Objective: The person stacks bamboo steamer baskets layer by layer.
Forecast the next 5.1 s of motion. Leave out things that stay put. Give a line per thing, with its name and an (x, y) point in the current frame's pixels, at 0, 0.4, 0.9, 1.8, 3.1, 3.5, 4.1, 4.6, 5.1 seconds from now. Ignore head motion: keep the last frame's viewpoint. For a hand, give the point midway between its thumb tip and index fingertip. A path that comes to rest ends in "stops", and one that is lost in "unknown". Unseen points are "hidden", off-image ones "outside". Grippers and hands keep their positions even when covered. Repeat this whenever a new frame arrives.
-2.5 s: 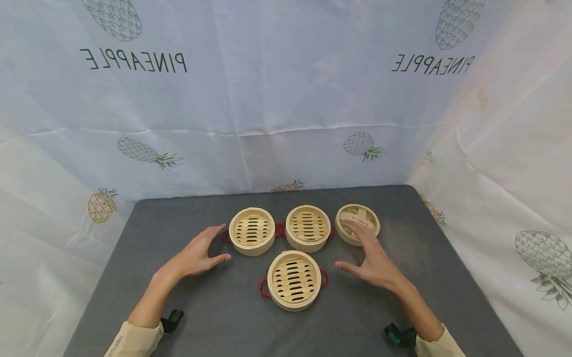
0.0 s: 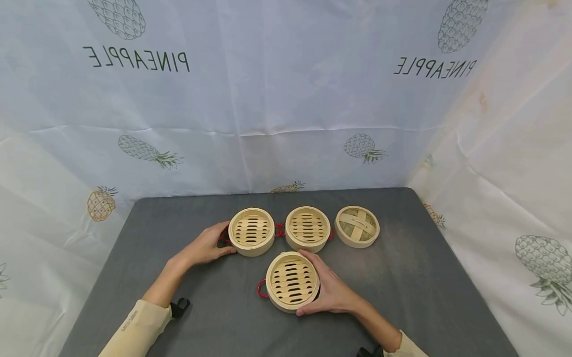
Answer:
bamboo steamer basket with red handles: (293, 282) (293, 281) (290, 272) (279, 252) (264, 231) (260, 229) (254, 225) (251, 225) (248, 223)
right hand: (298, 282) (297, 282) (296, 271) (284, 252) (268, 231) (265, 229) (257, 226) (254, 224) (252, 220)

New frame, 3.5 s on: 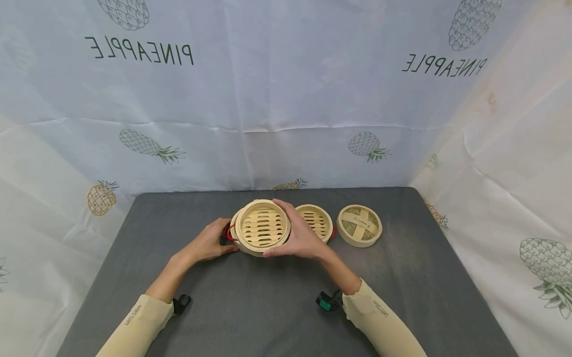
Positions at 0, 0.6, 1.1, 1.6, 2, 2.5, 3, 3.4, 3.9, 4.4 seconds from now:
bamboo steamer basket with red handles: (263, 227) (256, 223) (253, 223) stops
right hand: (267, 227) (260, 224) (257, 221) (254, 218) (253, 215) (254, 217) (253, 216) (253, 217) (254, 217) (260, 217)

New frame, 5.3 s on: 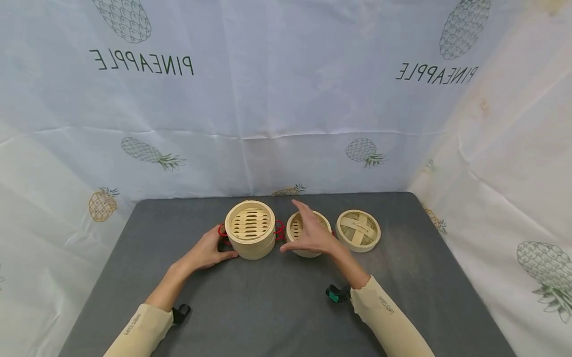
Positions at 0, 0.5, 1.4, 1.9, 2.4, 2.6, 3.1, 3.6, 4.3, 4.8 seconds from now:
bamboo steamer basket with red handles: (308, 234) (308, 234) (308, 233) (311, 237) (315, 237) (315, 236) (316, 229) (313, 223) (305, 219) (296, 215)
right hand: (286, 224) (302, 227) (305, 231) (309, 235) (312, 235) (313, 234) (314, 227) (311, 222) (304, 217) (294, 213)

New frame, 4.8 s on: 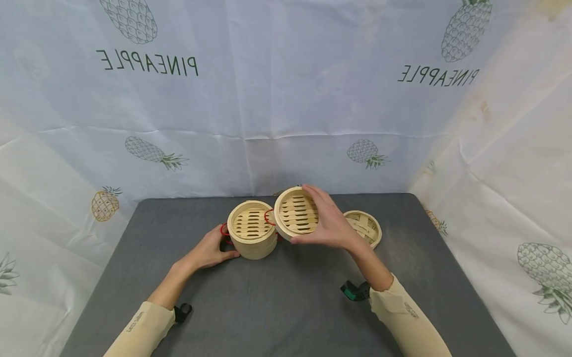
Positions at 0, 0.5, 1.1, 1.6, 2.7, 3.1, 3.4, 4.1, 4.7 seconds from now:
bamboo steamer basket with red handles: (299, 214) (290, 211) (280, 208) (269, 208) (253, 209) (248, 210) (246, 212) stops
right hand: (296, 213) (288, 210) (277, 208) (267, 207) (250, 208) (245, 210) stops

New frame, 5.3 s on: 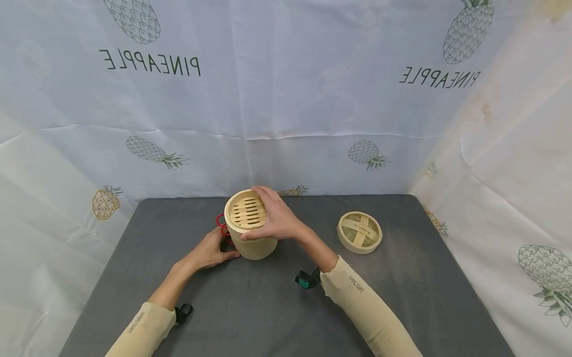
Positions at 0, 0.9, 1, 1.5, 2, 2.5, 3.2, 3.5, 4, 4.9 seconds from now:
right hand: (245, 213) (246, 212) (246, 212) (246, 208) (262, 205) (282, 208) (305, 214) (314, 216) (329, 221) (356, 224)

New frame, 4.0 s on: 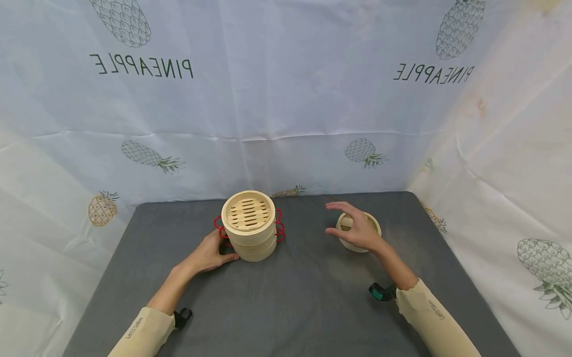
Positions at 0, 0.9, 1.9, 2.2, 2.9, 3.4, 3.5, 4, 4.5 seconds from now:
woven bamboo steamer lid: (359, 231) (359, 231) (357, 230) (357, 230) (351, 226) (344, 218) (342, 217) (336, 209) (324, 204)
right hand: (327, 221) (355, 224) (361, 227) (361, 228) (357, 222) (351, 215) (350, 213) (344, 207) (335, 202)

